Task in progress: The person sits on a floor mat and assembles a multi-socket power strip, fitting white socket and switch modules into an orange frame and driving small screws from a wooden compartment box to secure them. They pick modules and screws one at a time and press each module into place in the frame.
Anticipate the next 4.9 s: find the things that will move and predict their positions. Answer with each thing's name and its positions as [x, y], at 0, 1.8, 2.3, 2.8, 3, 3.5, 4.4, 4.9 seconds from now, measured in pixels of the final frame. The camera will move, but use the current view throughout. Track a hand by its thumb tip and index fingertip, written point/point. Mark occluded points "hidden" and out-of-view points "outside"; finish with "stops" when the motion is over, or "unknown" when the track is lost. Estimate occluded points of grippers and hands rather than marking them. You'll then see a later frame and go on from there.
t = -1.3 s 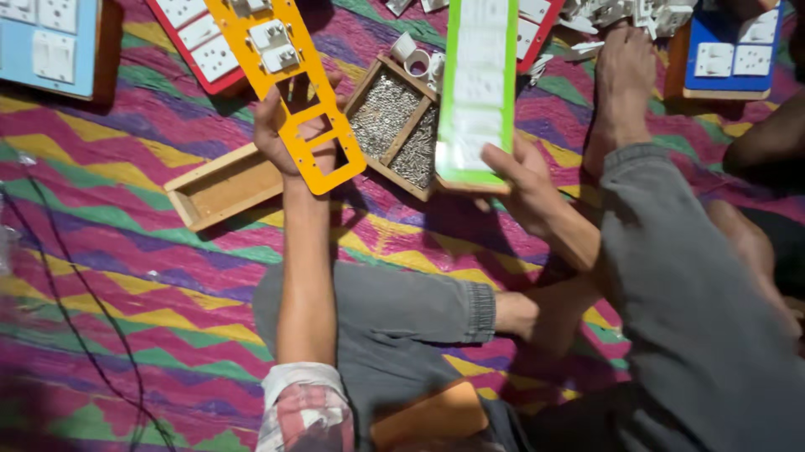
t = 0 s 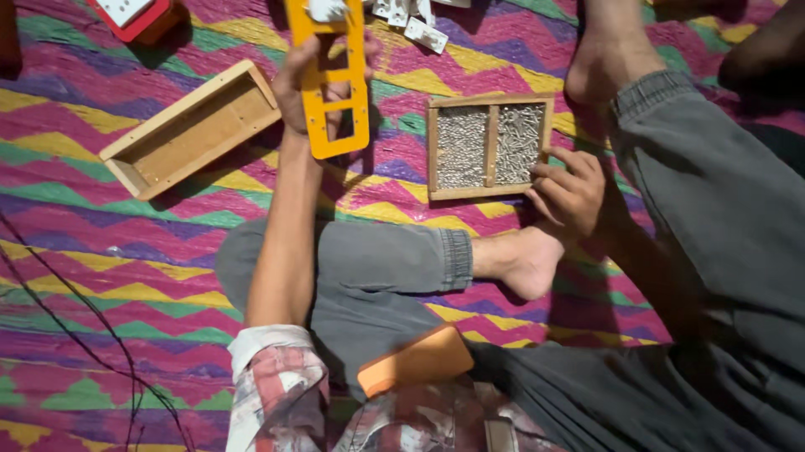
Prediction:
orange socket frame: [330, 56] [394, 124] [394, 124] [394, 124] [394, 124] [394, 124] [399, 129] [395, 123]
green power strip: hidden outside outside outside [162, 64] outside [18, 183] [18, 183]
wooden compartment box of screws: [489, 147] [503, 137] stops
left hand: [309, 40]/[345, 13] outside outside outside [234, 64]/outside [65, 138]/outside [408, 44]/[382, 6] [410, 123]/[386, 45]
right hand: [532, 194]/[539, 185] [565, 191]/[567, 199] [569, 190]/[569, 198] [566, 185]/[567, 193] [566, 183]/[568, 188] [563, 190]/[568, 196] [558, 199]/[563, 207] [547, 209]/[553, 212]

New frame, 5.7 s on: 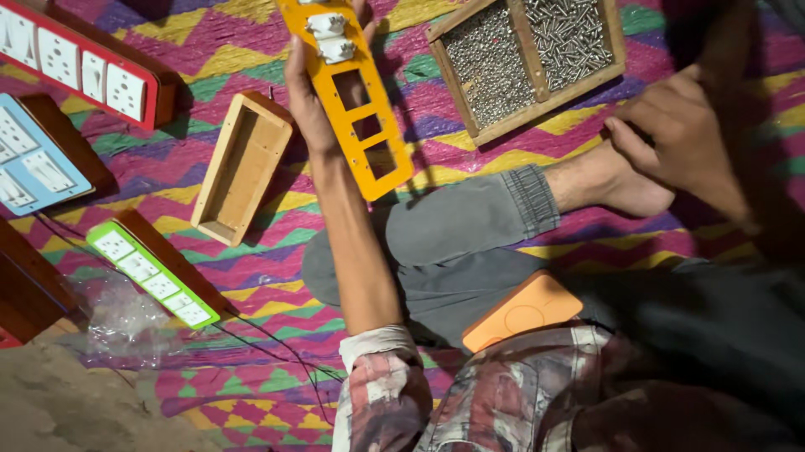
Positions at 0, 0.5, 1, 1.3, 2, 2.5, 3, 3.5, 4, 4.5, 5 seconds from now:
orange socket frame: [346, 78] [354, 74] [375, 47] [380, 29] [390, 37] [375, 38] [354, 58] [347, 61] [350, 54] [382, 71] [392, 72]
left hand: [300, 43]/[331, 4] [290, 43]/outside [321, 37]/[356, 5] [341, 38]/[363, 13] [357, 39]/[370, 22] [357, 42]/[357, 25] [364, 51]/[347, 36] [362, 53]/[338, 34] [364, 51]/[338, 26] [396, 72]/[369, 40] [412, 82]/[381, 43]
right hand: [611, 123]/[622, 119] [609, 128]/[618, 117] [606, 127]/[616, 120] [605, 127]/[614, 119] [603, 128]/[614, 119] [601, 129]/[612, 122] [606, 125]/[643, 55] [565, 139]/[566, 113] [562, 160]/[554, 133] [565, 132]/[567, 107] [531, 131]/[531, 124]

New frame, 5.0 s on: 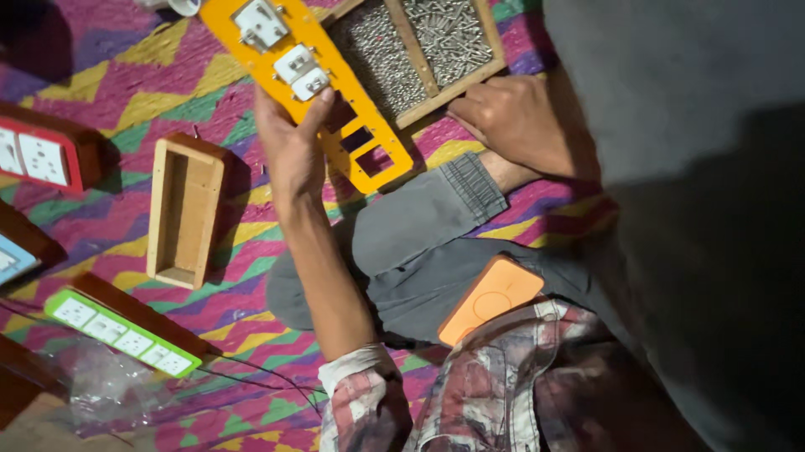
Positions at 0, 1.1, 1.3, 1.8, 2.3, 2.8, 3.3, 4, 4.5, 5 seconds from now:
orange socket frame: [314, 85] [385, 81] [383, 80] [398, 43] outside outside outside outside outside outside
left hand: [331, 93]/[292, 60] [396, 90]/[367, 45] [394, 85]/[369, 45] [344, 21]/outside outside outside outside outside outside outside
right hand: [460, 118]/[459, 111] [467, 125]/[466, 121] [470, 141]/[469, 123] outside outside outside outside outside outside outside

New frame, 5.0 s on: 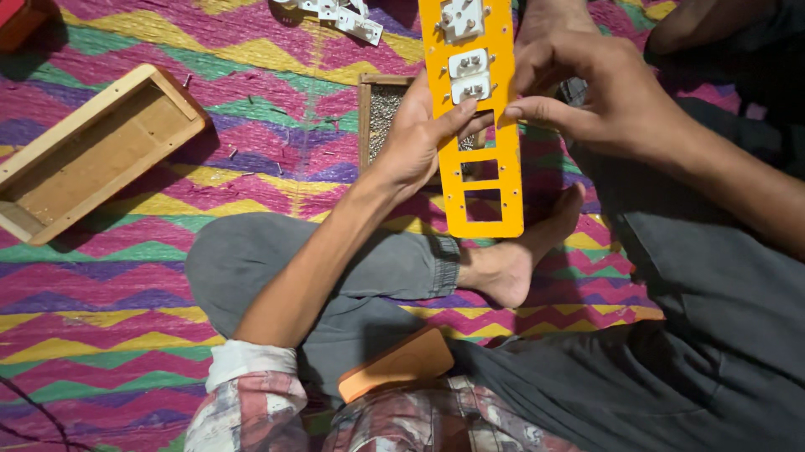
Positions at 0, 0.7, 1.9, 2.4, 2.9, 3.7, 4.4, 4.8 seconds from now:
orange socket frame: [475, 108] [493, 113] [492, 114] [478, 128] [466, 88] [472, 113] [475, 111] [479, 113]
left hand: [472, 103]/[469, 59] [493, 110]/[474, 63] [482, 123]/[472, 88] [482, 121]/[470, 86] [468, 89]/[455, 47] [473, 104]/[465, 61] [476, 104]/[467, 59] [482, 103]/[473, 64]
right hand: [517, 112]/[514, 79] [523, 103]/[530, 62] unknown

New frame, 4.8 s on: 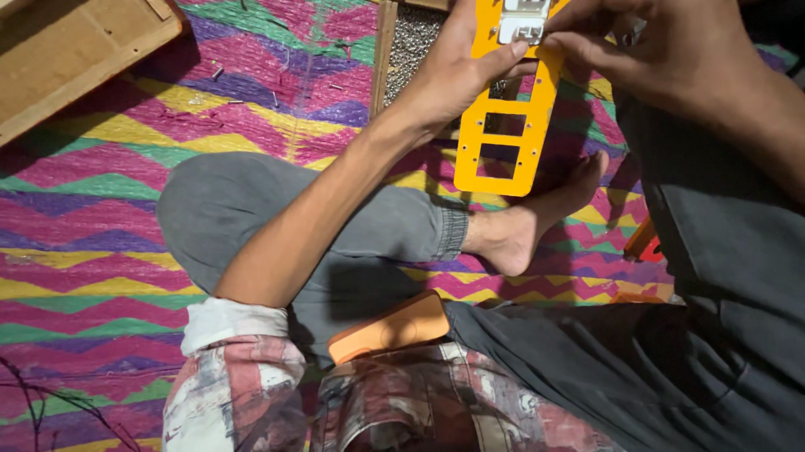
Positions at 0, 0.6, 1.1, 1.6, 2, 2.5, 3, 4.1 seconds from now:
orange socket frame: [516, 58] [516, 53] [512, 40] [515, 43] [515, 44] [515, 34] [524, 37] [519, 5]
left hand: [522, 46]/outside [521, 41]/outside [516, 23]/outside [518, 27]/outside [517, 27]/outside [520, 37]/outside [521, 32]/outside outside
right hand: [559, 46]/[559, 23] [562, 60]/[590, 20] [561, 44]/[570, 25] [558, 49]/[575, 6] [560, 48]/[562, 8] [559, 43]/[549, 15] [548, 50]/[547, 16] outside

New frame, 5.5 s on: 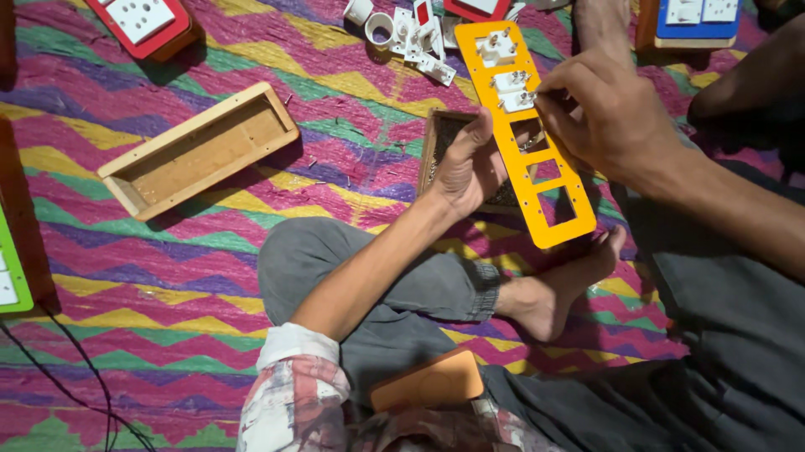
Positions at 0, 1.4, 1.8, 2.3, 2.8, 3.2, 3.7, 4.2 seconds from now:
orange socket frame: [523, 128] [503, 133] [498, 126] [494, 125] stops
left hand: [480, 115]/[521, 100] [484, 111]/[511, 113] [478, 107]/[509, 122] [475, 109]/[508, 120] [471, 110]/[503, 120] [468, 109]/[503, 116] [465, 109]/[499, 113] [466, 113]/[501, 119]
right hand: [541, 107]/[550, 88] [536, 117]/[544, 100] [532, 122]/[539, 106] [523, 125]/[539, 107] [526, 133]/[535, 112] [522, 129]/[535, 109] [526, 134]/[530, 105] [520, 140]/[539, 119]

